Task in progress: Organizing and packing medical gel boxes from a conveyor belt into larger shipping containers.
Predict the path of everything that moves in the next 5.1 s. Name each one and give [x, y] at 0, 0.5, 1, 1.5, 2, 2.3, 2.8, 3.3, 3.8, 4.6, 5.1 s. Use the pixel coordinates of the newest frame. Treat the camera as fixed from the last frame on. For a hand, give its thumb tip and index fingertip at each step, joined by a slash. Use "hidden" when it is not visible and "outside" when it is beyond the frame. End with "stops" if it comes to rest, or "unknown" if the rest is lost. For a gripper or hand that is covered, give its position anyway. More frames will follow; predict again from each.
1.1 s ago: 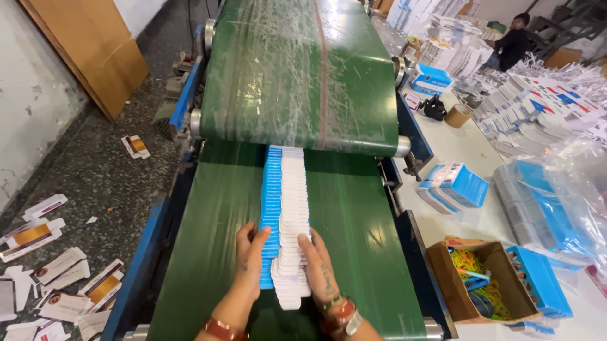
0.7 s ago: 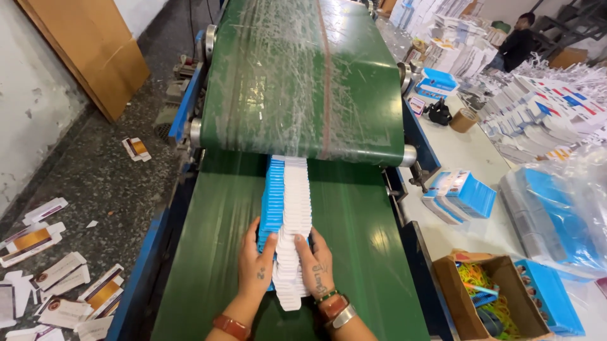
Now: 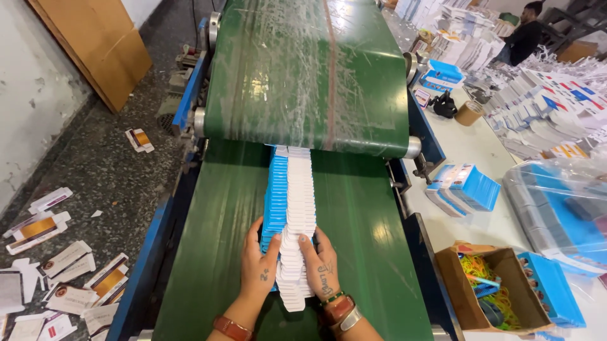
stack of flat blue and white gel boxes: [288, 237] [288, 245] [287, 251] [289, 257] [293, 259] [293, 228] [292, 214] [295, 245] [312, 287] [323, 289] [298, 282]
left hand: [277, 236]/[262, 219] [277, 244]/[262, 227] [275, 254]/[261, 236] [278, 262]/[262, 243] [275, 252]/[267, 237] [277, 196]/[273, 198] [280, 159]/[281, 171] [286, 227]/[276, 218] [296, 332]/[275, 285] outside/[271, 258] [290, 308]/[305, 237]
right hand: [302, 237]/[301, 224] [301, 245]/[301, 232] [302, 254]/[301, 239] [304, 262]/[302, 247] [313, 249]/[296, 242] [314, 192]/[290, 197] [307, 161]/[293, 169] [315, 230]/[300, 230] [324, 303]/[310, 285] [337, 296]/[309, 275] [416, 282]/[418, 258]

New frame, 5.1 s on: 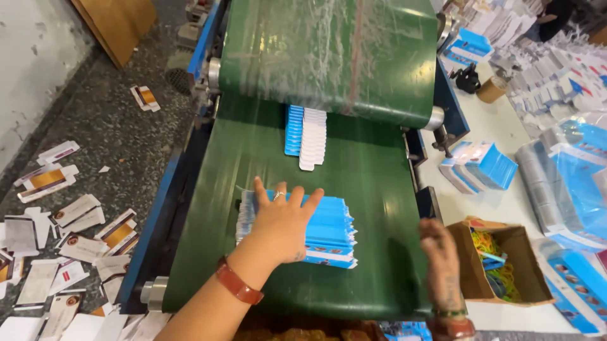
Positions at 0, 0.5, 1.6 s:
stack of flat blue and white gel boxes: [305, 229] [296, 226] [279, 221]
left hand: [295, 252]/[316, 187] [299, 250]/[314, 182] [232, 243]/[232, 247]
right hand: [417, 244]/[422, 222] [365, 199]/[362, 184] [307, 247]/[300, 190]

